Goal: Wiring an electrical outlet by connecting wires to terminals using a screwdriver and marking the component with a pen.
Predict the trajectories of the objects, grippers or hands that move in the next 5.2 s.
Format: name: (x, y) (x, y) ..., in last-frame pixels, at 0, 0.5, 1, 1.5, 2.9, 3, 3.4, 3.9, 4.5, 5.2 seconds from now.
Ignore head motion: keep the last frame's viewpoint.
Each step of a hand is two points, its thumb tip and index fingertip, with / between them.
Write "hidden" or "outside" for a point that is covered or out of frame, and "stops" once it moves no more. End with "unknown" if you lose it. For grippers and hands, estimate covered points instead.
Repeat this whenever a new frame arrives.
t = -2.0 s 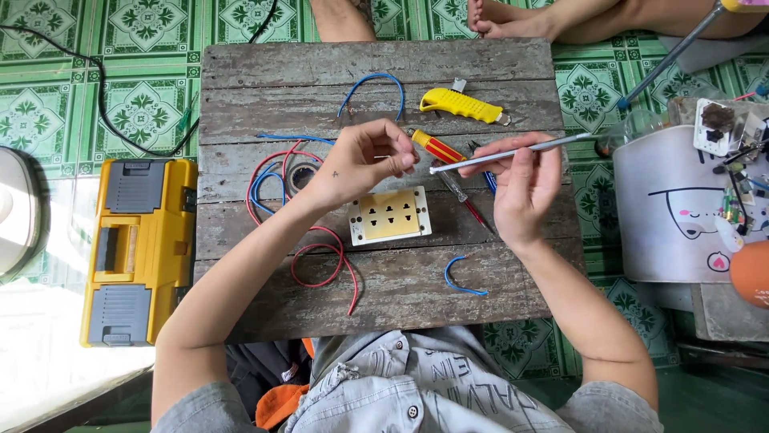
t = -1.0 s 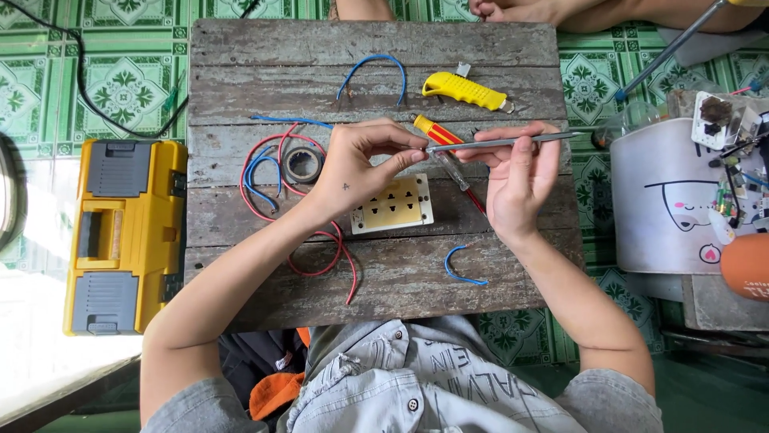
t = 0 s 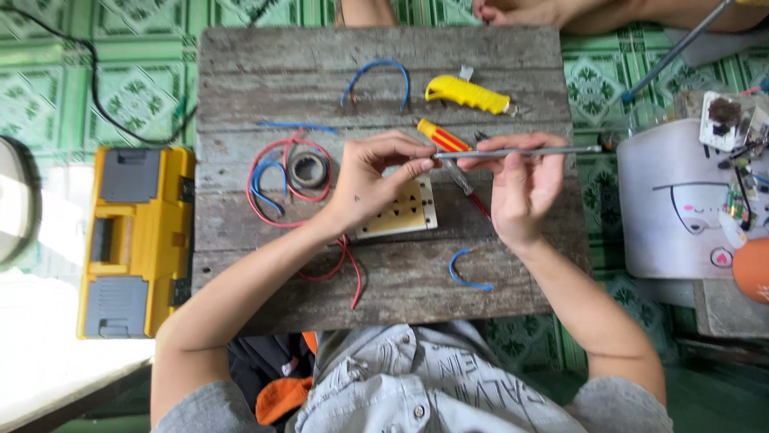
metal screwdriver shaft: (517, 153) (509, 144) (497, 151) (469, 165) (451, 171) (450, 168) (456, 158) (458, 163) stops
left hand: (432, 161)/(435, 148) (432, 171)/(441, 155) (428, 192)/(447, 146) (426, 202)/(449, 157) (417, 205)/(439, 158) (418, 206)/(441, 161) (422, 202)/(439, 165) (423, 204)/(437, 174) stops
right hand: (519, 153)/(524, 145) (477, 156)/(481, 138) (447, 177)/(454, 162) (435, 191)/(436, 181) (427, 193)/(426, 187) (425, 193)/(426, 187) (425, 191)/(427, 183) (436, 187)/(434, 178) (434, 188)/(431, 176) (433, 188)/(434, 182)

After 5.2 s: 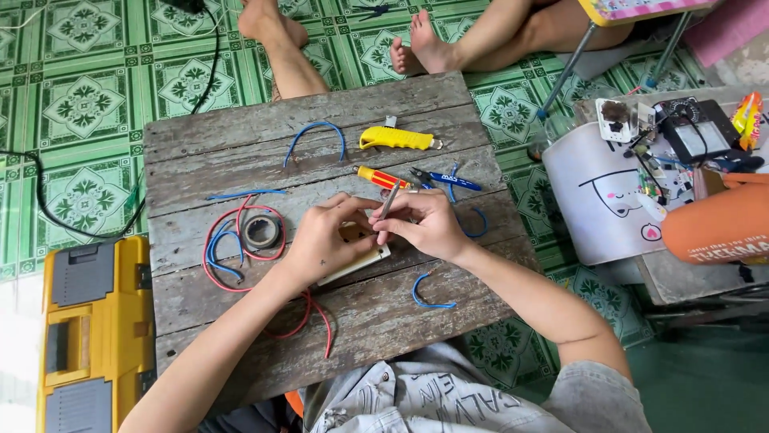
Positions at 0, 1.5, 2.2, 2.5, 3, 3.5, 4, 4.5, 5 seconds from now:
metal screwdriver shaft: (389, 201) (380, 211) (388, 209) (383, 210) (387, 213) (389, 208) (384, 211) (384, 215) (378, 214)
left hand: (373, 240)/(380, 210) (374, 240)/(377, 209) (378, 261)/(378, 207) (381, 258)/(381, 205) (380, 259)/(377, 206) (380, 260)/(378, 207) (380, 258)/(378, 208) (377, 257)/(379, 210) (372, 241)/(378, 208)

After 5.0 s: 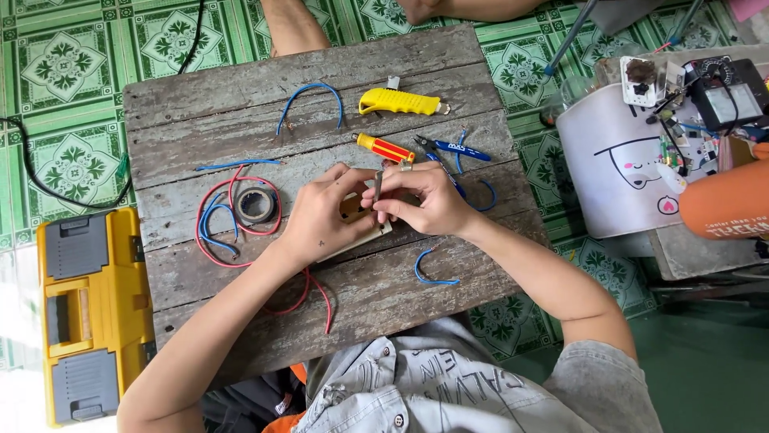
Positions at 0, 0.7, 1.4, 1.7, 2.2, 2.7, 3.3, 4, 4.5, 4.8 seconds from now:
metal screwdriver shaft: (377, 188) (387, 192) (392, 186) (390, 191) (385, 182) (392, 183) (379, 186) (390, 183) (386, 182) (385, 196)
left hand: (371, 215)/(377, 180) (372, 218)/(379, 181) (373, 217)/(378, 181) (372, 216)/(378, 181) (373, 215)/(380, 180) (374, 216)/(381, 180) (372, 214)/(380, 180) (382, 228)/(377, 179) stops

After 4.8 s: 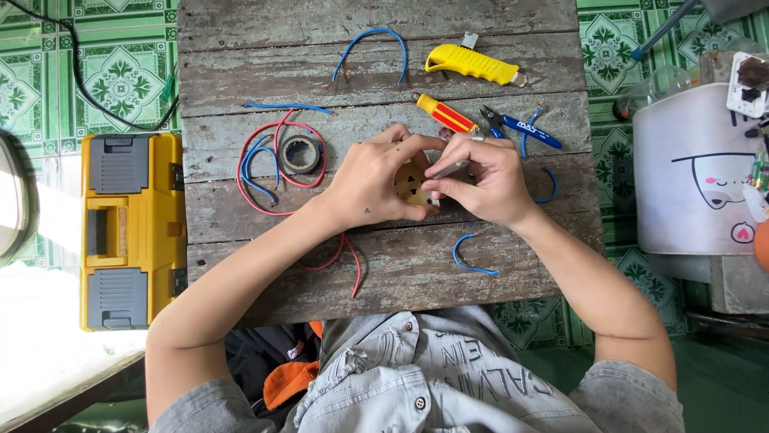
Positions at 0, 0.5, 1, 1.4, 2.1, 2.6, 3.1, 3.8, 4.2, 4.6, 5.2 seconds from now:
metal screwdriver shaft: (447, 170) (447, 171) (448, 159) (441, 144) (439, 157) (433, 157) (436, 151) (439, 145) (392, 151) (356, 169) (355, 168)
left hand: (431, 206)/(444, 147) (429, 208)/(439, 145) (430, 198)/(442, 147) (428, 184)/(431, 158) (423, 188)/(418, 181) (424, 184)/(415, 179) (430, 188)/(418, 181) (363, 235)/(384, 146) (358, 241)/(360, 177) (362, 234)/(354, 186) (368, 231)/(364, 159)
right hand: (423, 181)/(430, 173) (424, 183)/(422, 169) (418, 180)/(424, 173) (436, 161)/(448, 126) (438, 160)/(437, 154) (426, 154)/(424, 149) (418, 163)/(423, 155) (431, 148)/(423, 156) (376, 164)/(369, 159) (341, 182)/(336, 179) (347, 203)/(352, 197)

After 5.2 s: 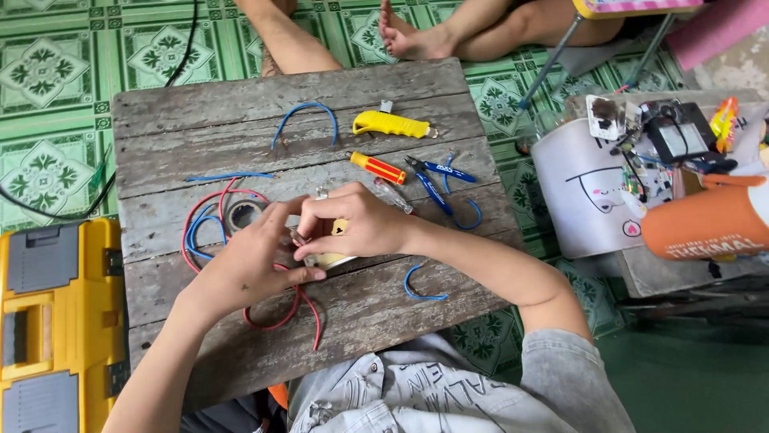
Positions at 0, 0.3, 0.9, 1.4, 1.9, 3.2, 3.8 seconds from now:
metal screwdriver shaft: (302, 217) (302, 216) (305, 233) (303, 230) (310, 229) (303, 234) (397, 159)
left hand: (322, 275)/(309, 211) (307, 251)/(297, 243) (302, 254)/(306, 243) (306, 250)/(307, 248) (311, 255)/(311, 243) (314, 257)/(309, 257) (324, 275)/(329, 205)
right hand: (298, 250)/(302, 243) (297, 237)/(305, 229) (291, 251)/(302, 246) (293, 245)/(296, 243) (297, 247)/(311, 237) (304, 250)/(310, 246) (393, 167)/(398, 170)

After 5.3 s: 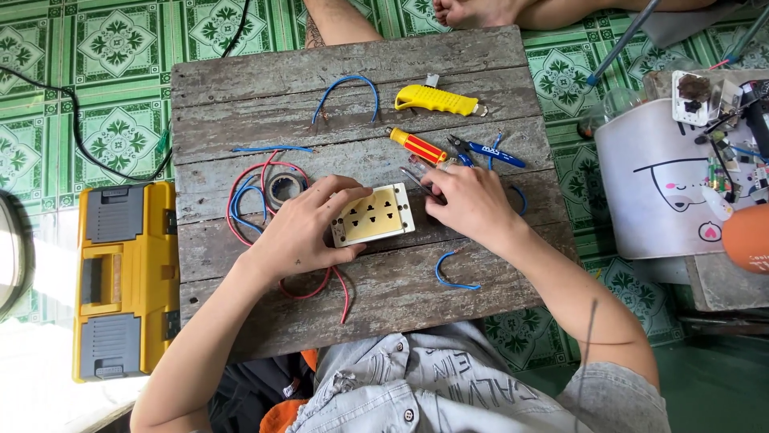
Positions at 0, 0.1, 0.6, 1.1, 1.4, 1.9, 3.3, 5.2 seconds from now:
metal screwdriver shaft: (423, 186) (422, 189) (453, 162) (437, 152) (444, 173) hidden hidden (414, 161)
red and yellow screwdriver handle: (418, 146) (418, 146) (418, 146) (418, 144) (400, 172) (367, 246) hidden (362, 155)
left hand: (358, 248)/(365, 197) (357, 247)/(366, 199) (357, 247)/(365, 202) (371, 255)/(370, 194) (358, 213)/(339, 163) (367, 262)/(368, 235) (368, 223)/(371, 217) unknown
right hand: (429, 200)/(428, 190) (432, 197)/(433, 194) (449, 174)/(445, 163) (436, 161)/(440, 148) (423, 184)/(422, 167) (387, 248)/(387, 222) (399, 209)/(399, 211) (420, 162)/(419, 164)

